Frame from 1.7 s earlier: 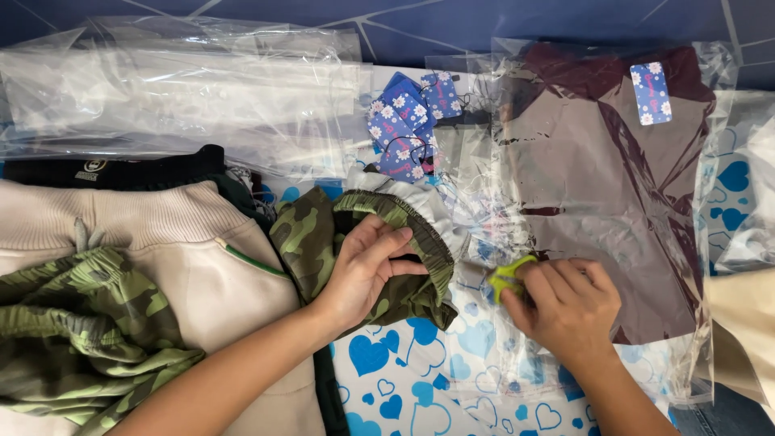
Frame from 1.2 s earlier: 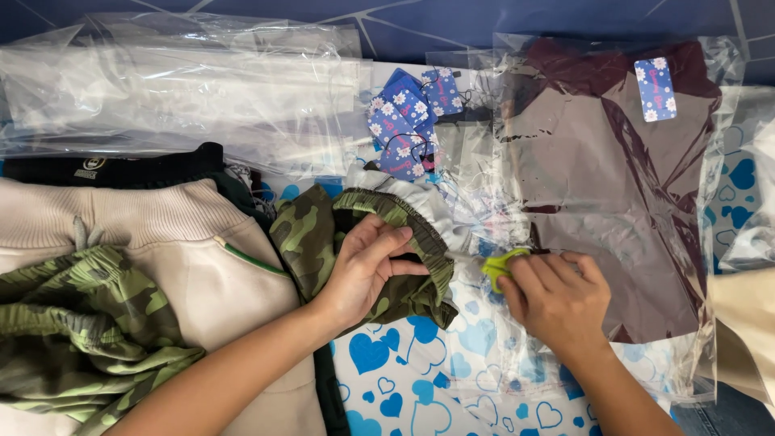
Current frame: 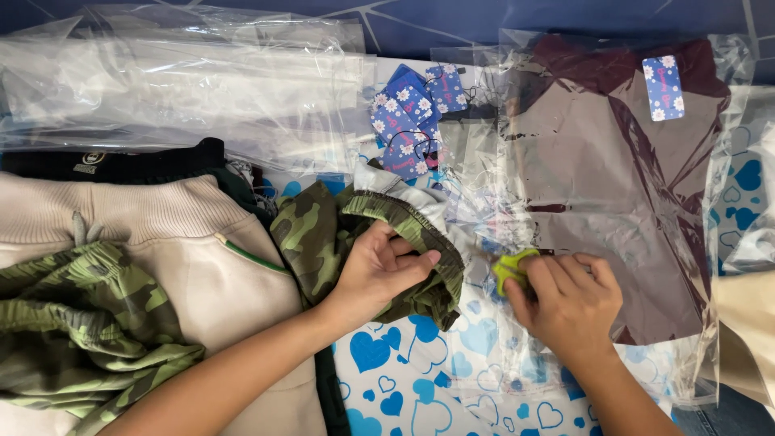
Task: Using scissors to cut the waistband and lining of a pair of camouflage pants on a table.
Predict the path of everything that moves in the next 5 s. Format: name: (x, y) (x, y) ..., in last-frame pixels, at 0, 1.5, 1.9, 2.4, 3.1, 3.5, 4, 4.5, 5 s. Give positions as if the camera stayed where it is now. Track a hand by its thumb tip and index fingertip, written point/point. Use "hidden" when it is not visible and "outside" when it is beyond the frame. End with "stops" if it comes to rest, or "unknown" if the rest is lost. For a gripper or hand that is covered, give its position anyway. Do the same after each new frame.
camouflage pants with white lining: (361, 237) (364, 235) (363, 236) (366, 236) (366, 237) (366, 235) (366, 236) (366, 236) (375, 224)
lime-green handled scissors: (503, 266) (493, 283) (486, 284) (488, 279) (497, 278) (489, 285) (500, 267) (512, 263) (507, 275)
left hand: (429, 262)/(422, 239) (439, 263)/(417, 265) (442, 270)/(433, 272) (444, 270)/(423, 281) (445, 274)/(432, 277) (446, 274)/(432, 273) (452, 281)/(421, 274) (434, 269)/(409, 269) (450, 283)/(443, 262)
right hand: (506, 267)/(528, 267) (488, 297)/(514, 284) (492, 301)/(512, 291) (493, 292)/(518, 281) (500, 289)/(522, 284) (490, 294)/(518, 285) (505, 275)/(528, 277) (518, 273)/(539, 276) (515, 275)/(537, 273)

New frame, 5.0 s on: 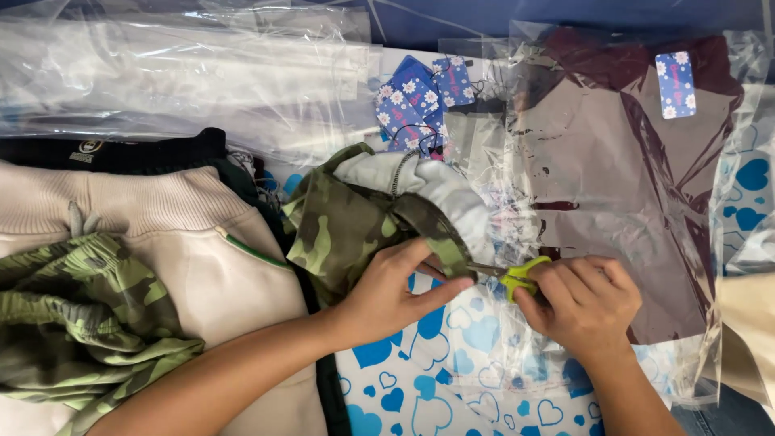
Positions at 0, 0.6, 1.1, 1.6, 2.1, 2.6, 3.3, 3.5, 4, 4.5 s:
camouflage pants with white lining: (378, 222) (374, 222) (376, 221) (374, 220) (378, 223) (382, 227) (383, 229) (383, 230) (365, 236) (394, 228)
lime-green handled scissors: (511, 275) (519, 264) (502, 273) (510, 253) (512, 269) (502, 264) (487, 288) (480, 292) (490, 304) (515, 266)
left hand: (454, 283)/(447, 262) (439, 254)/(438, 260) (447, 268)/(440, 267) (452, 275)/(426, 266) (458, 288)/(428, 273) (459, 300)/(430, 274) (457, 307)/(456, 282) (453, 297)/(454, 280) (336, 217)/(342, 217) (444, 273)/(447, 249)
right hand: (519, 275)/(542, 274) (525, 264)/(548, 266) (512, 279)/(542, 270) (519, 263)/(538, 265) (517, 270)/(540, 272) (503, 280)/(525, 273) (478, 295)/(482, 284) (461, 313)/(462, 295) (471, 339)/(473, 312) (516, 277)/(548, 257)

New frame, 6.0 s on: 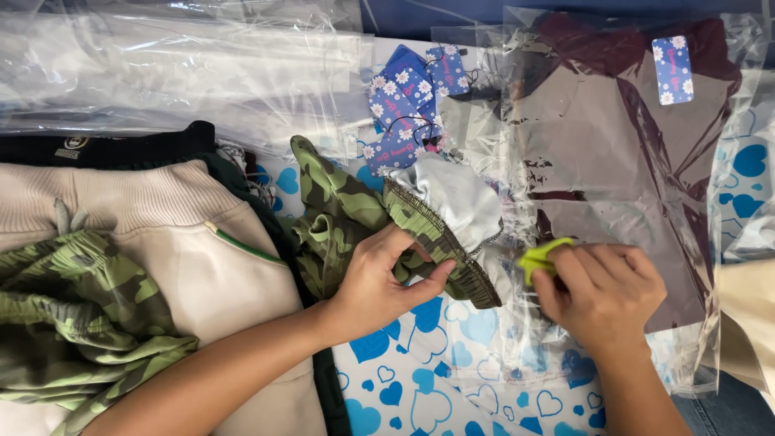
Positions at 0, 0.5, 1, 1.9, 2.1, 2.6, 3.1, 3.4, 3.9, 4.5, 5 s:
camouflage pants with white lining: (394, 218) (395, 217) (396, 220) (387, 215) (384, 215) (385, 218) (381, 206) (380, 205) (364, 215) (368, 232) (369, 210)
lime-green handled scissors: (530, 258) (508, 257) (530, 252) (506, 255) (518, 261) (497, 259) (519, 248) (506, 263) (717, 20) (565, 190) (523, 234)
left hand: (450, 269)/(429, 251) (455, 280)/(439, 259) (454, 282)/(446, 262) (414, 266)/(416, 261) (414, 266)/(416, 259) (418, 272)/(417, 269) (439, 268)/(438, 250) (443, 262)/(437, 243) (426, 257)/(438, 238) (345, 232)/(350, 224) (451, 299)/(458, 272)
right hand: (539, 249)/(557, 253) (516, 262)/(542, 262) (534, 252)/(554, 257) (512, 266)/(538, 265) (524, 256)/(546, 259) (506, 270)/(529, 267) (526, 253)/(544, 251) (511, 269)/(529, 269) (707, 24)/(731, 25) (535, 186)/(540, 196) (516, 234)/(512, 239)

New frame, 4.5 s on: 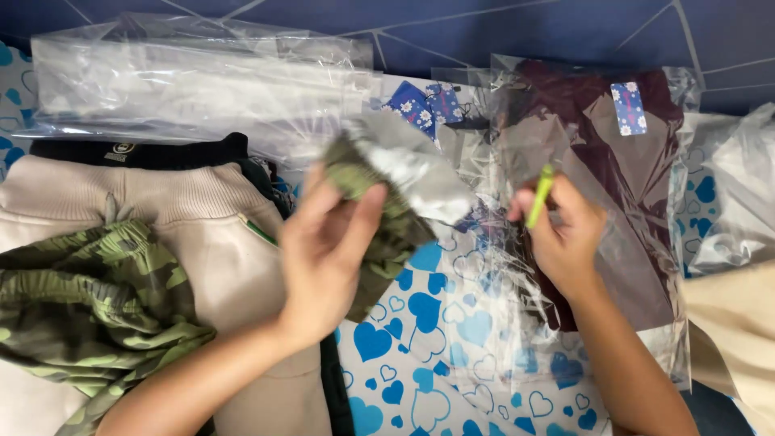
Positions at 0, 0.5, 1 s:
camouflage pants with white lining: (390, 212) (377, 215) (397, 228)
lime-green handled scissors: (542, 191) (510, 238) (522, 247)
left hand: (372, 211)/(375, 206) (449, 293)/(455, 271) (448, 255)/(453, 249)
right hand: (519, 189)/(523, 197) (504, 237)/(501, 243) (504, 251)/(499, 250)

